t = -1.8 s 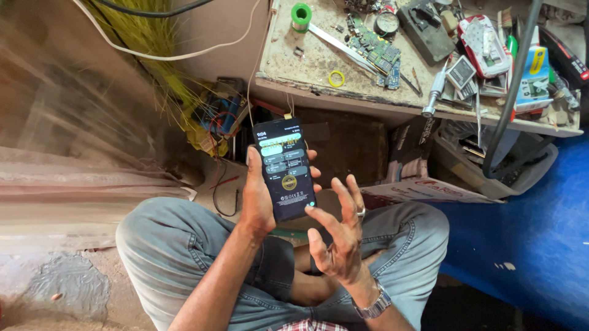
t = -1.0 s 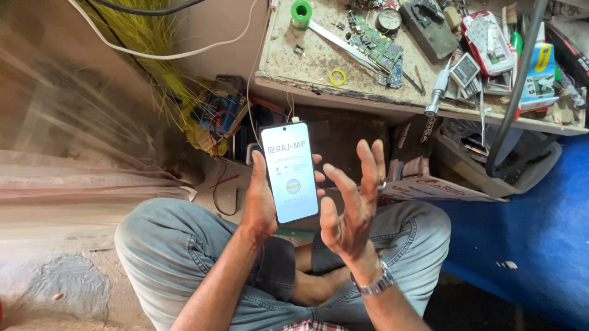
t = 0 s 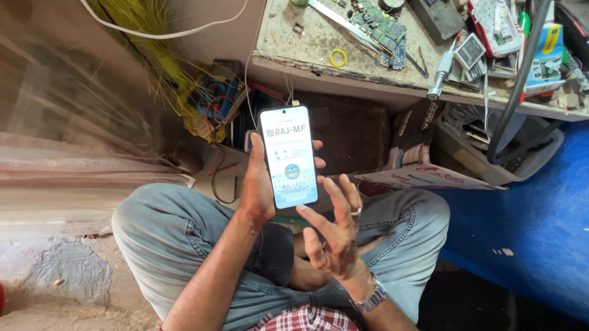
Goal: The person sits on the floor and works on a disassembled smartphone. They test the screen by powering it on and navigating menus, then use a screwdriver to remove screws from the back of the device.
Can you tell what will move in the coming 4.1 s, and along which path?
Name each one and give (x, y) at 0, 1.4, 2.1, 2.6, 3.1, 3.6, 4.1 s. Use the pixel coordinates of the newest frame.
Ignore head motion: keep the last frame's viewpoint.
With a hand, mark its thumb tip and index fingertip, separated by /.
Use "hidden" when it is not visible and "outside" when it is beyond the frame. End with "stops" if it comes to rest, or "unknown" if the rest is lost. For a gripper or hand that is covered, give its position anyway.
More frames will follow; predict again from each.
opened smartphone body: (288, 158) (289, 158) (289, 157) (300, 165) (301, 162) (295, 177) (294, 178)
phone display panel: (290, 157) (291, 156) (290, 156) (300, 164) (299, 161) hidden hidden
left hand: (247, 137)/(302, 129) (250, 136)/(305, 128) (250, 135)/(309, 132) (263, 140)/(316, 139) (323, 181)/(293, 143) (285, 195)/(319, 151) (279, 195)/(319, 170)
right hand: (307, 230)/(300, 206) (305, 220)/(305, 198) (335, 199)/(334, 181) (330, 198)/(313, 187) (314, 210)/(319, 189) (330, 172)/(327, 162) (314, 178)/(318, 159)

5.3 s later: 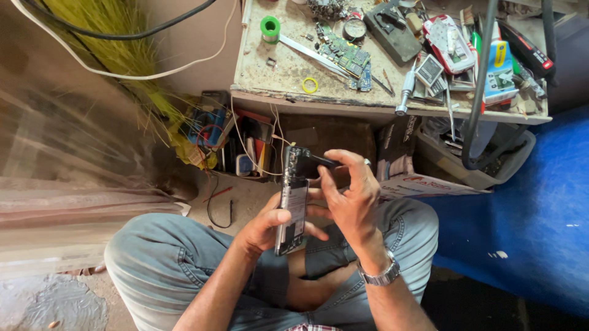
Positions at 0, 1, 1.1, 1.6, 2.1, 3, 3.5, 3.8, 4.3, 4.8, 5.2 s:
left hand: (286, 215)/(323, 187) (316, 217)/(304, 171) (315, 213)/(300, 170) (316, 210)/(297, 172) (315, 212)/(296, 168) (319, 213)/(297, 165) (318, 213)/(295, 165) (319, 212)/(295, 163) (319, 211)/(294, 163) (318, 212)/(296, 165) (319, 211)/(297, 167)
right hand: (323, 169)/(333, 156) (315, 188)/(310, 184) (317, 192)/(310, 187) (317, 196)/(311, 192) stops

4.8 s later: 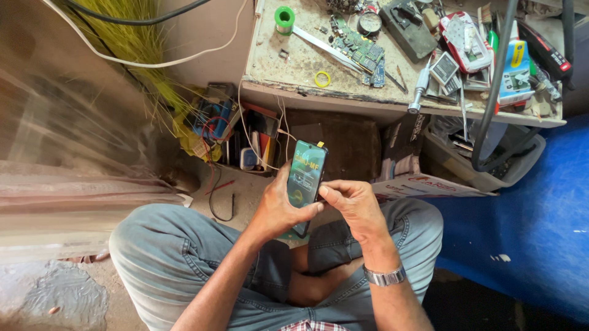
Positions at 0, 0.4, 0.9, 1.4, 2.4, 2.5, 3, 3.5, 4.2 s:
opened smartphone body: (306, 188) (306, 187) (306, 188) (293, 177) (290, 192) (291, 193) (296, 201) (299, 204) (289, 190)
phone display panel: (303, 184) (304, 184) (304, 185) (290, 174) hidden hidden hidden hidden hidden
white phone battery: hidden hidden hidden hidden (292, 205) (292, 206) (300, 215) (302, 218) (291, 198)
left hand: (321, 207)/(300, 158) (322, 206)/(301, 161) (322, 206)/(300, 160) (306, 193)/(285, 149) (286, 174)/(300, 182) (287, 176)/(301, 182) (300, 184)/(312, 193) (306, 188)/(318, 198) (266, 160)/(306, 170)
right hand: (324, 191)/(319, 187) (324, 191)/(319, 187) (325, 192)/(318, 188) (320, 193)/(312, 184) (305, 180)/(308, 173) (306, 181)/(309, 175) (315, 191)/(312, 184) (317, 195)/(318, 189) (302, 226)/(303, 210)

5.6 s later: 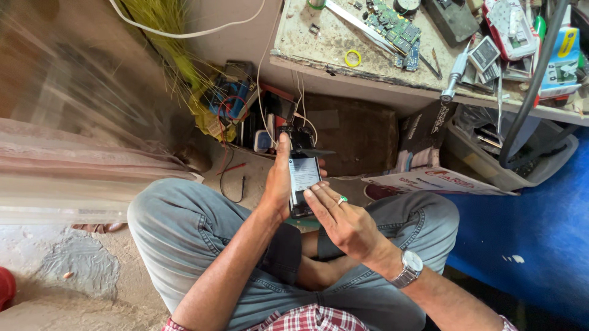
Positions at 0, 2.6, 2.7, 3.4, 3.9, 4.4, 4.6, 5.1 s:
opened smartphone body: (302, 172) (321, 154) (321, 155) (295, 193) (293, 190) (292, 187) (291, 178) (299, 179)
white phone battery: (305, 178) hidden hidden (353, 95) (305, 68) (305, 70) (320, 61) (320, 61)
left hand: (279, 138)/(316, 157) (297, 143)/(311, 145) (295, 144)/(310, 144) (269, 160)/(309, 176) (268, 158)/(308, 175) (261, 154)/(305, 166) (253, 148)/(301, 148) (270, 150)/(308, 160)
right hand: (326, 208)/(310, 188) (320, 167)/(318, 141) (328, 161)/(328, 135) (375, 110)/(380, 100) (326, 81)/(319, 73) (310, 116)/(330, 68) (320, 166)/(336, 138) (306, 177)/(307, 162)

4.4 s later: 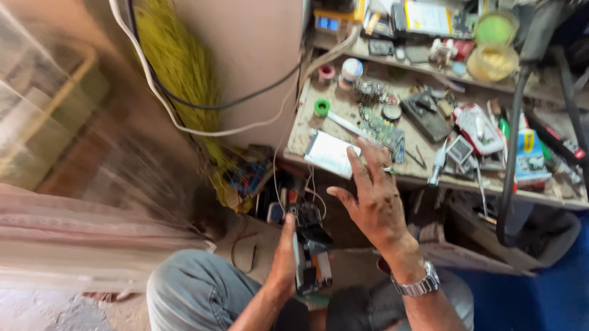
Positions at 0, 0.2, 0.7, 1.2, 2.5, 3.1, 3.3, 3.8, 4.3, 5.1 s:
opened smartphone body: (311, 249) (310, 240) (318, 242) (321, 249) (321, 253) (321, 255) (321, 249) (317, 235) (332, 236) (338, 233)
phone display panel: hidden (282, 221) hidden hidden hidden hidden hidden (309, 236) (321, 235) (316, 226)
white phone battery: (332, 154) (344, 150) stops
left hand: (286, 216)/(323, 230) (280, 211)/(321, 214) (294, 213)/(326, 225) (302, 218)/(333, 231) (312, 222)/(332, 249) (313, 222)/(332, 250) (309, 217)/(331, 240) (308, 214)/(322, 212) (330, 237)/(319, 206) (312, 232)/(321, 218)
right hand: (334, 189)/(352, 155) (339, 231)/(354, 208) (326, 240)/(327, 227) (322, 235)/(326, 228) (329, 241)/(329, 233) (332, 243)/(333, 236) (331, 248)/(333, 241) (317, 281)/(331, 250) (338, 284)/(333, 250) (344, 279)/(337, 251)

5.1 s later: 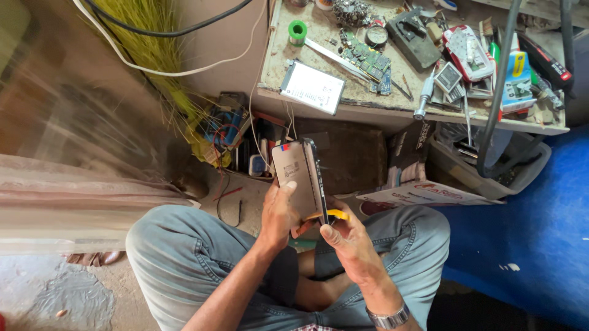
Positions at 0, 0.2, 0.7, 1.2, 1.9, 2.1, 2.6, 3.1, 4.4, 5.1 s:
opened smartphone body: (318, 184) (326, 182) (329, 178) (333, 178) (337, 180) (343, 177) (448, 175) (449, 191) (335, 206) (329, 221)
phone display panel: (294, 180) (292, 181) (300, 194) (310, 207) (312, 209) (318, 218) (341, 134) (410, 52) (422, 51) (422, 51)
left hand: (290, 186)/(299, 171) (287, 186)/(299, 168) (297, 192)/(304, 175) (315, 219)/(326, 191) (321, 222)/(328, 188) (327, 223)/(334, 198) (343, 132)/(341, 108) (408, 43)/(400, 17) (338, 192)/(344, 182) (317, 236)/(336, 194)
right hand: (325, 229)/(318, 203) (330, 229)/(327, 199) (330, 228)/(350, 192) (321, 226)/(356, 199) (323, 226)/(358, 204) (328, 222)/(366, 202) (413, 220)/(458, 208) (421, 228)/(462, 217) (345, 244)/(383, 215) (423, 123)/(421, 110)

